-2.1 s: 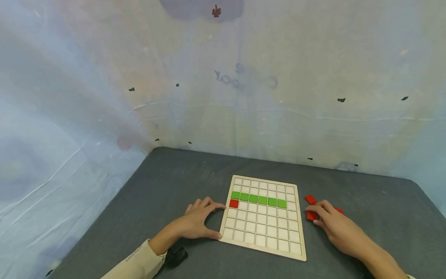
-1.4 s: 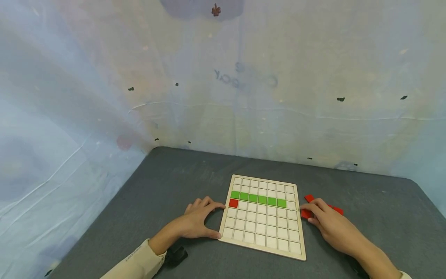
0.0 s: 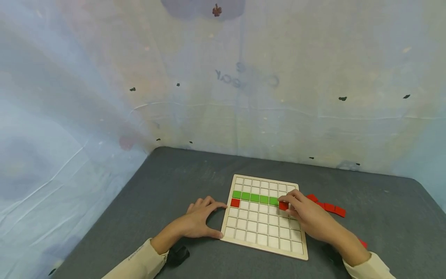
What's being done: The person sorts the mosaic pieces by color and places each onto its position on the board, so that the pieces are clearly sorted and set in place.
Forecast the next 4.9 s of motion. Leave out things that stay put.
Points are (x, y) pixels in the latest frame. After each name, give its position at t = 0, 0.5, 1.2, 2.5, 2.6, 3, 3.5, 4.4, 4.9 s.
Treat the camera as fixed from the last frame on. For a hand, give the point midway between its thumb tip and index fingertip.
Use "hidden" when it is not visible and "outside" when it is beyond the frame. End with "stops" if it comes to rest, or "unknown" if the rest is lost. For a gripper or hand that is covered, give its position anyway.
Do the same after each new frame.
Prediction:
red square mosaic tile: (284, 206) (268, 201) (259, 202) (244, 204) stops
right hand: (280, 209) (264, 203) (254, 205) (239, 207) (239, 206) (239, 205) (239, 206) (239, 206) (257, 207)

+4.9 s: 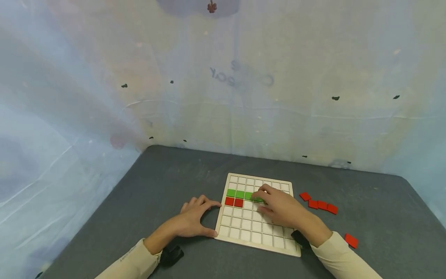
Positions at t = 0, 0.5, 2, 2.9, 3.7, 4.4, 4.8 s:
right hand: (252, 206) (273, 215) (330, 237) (345, 244) stops

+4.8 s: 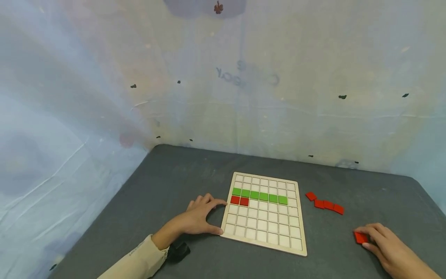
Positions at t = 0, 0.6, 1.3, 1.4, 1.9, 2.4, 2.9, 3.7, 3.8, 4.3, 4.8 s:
red square mosaic tile: (361, 238) (361, 237) (354, 237) (352, 237) (337, 231) (325, 227) (316, 226) (303, 219) (302, 219) (289, 215) (282, 212)
right hand: (353, 242) (354, 239) (346, 239) (344, 240) (329, 234) (319, 231) (310, 229) (296, 223) (295, 223) (284, 219) (277, 217)

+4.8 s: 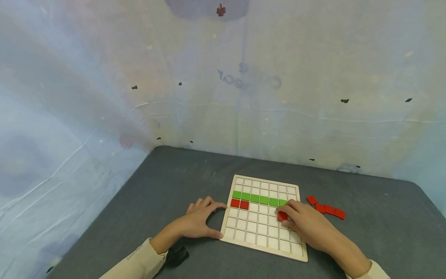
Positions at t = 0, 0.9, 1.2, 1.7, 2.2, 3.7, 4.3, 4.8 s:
red square mosaic tile: (282, 216) (265, 206) (260, 207) (255, 207) stops
right hand: (277, 221) (260, 209) (254, 210) (249, 209) (248, 210) (252, 209) (297, 203) (331, 215)

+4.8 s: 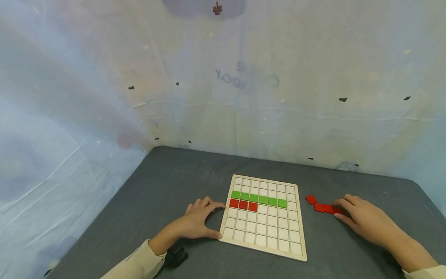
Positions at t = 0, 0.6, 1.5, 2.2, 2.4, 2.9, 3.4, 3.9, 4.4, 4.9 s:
red square mosaic tile: (338, 211) (337, 212) (342, 213) (351, 209) (343, 209) (335, 210) (326, 210) (312, 212) (303, 214) (297, 214)
right hand: (330, 214) (334, 218) (338, 215) (347, 212) (341, 213) (332, 213) (322, 213) (309, 215) (300, 216) (294, 218)

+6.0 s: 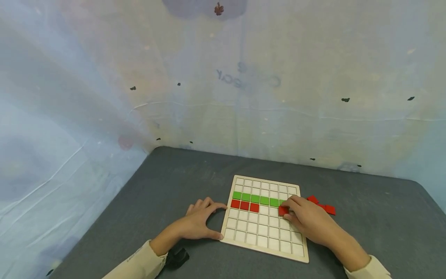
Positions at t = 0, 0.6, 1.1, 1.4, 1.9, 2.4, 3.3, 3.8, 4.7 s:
red square mosaic tile: (283, 211) (274, 208) (268, 208) (266, 208) stops
right hand: (280, 214) (270, 212) (264, 211) (263, 211) (263, 211) (263, 212) (263, 211) (265, 212) (297, 214)

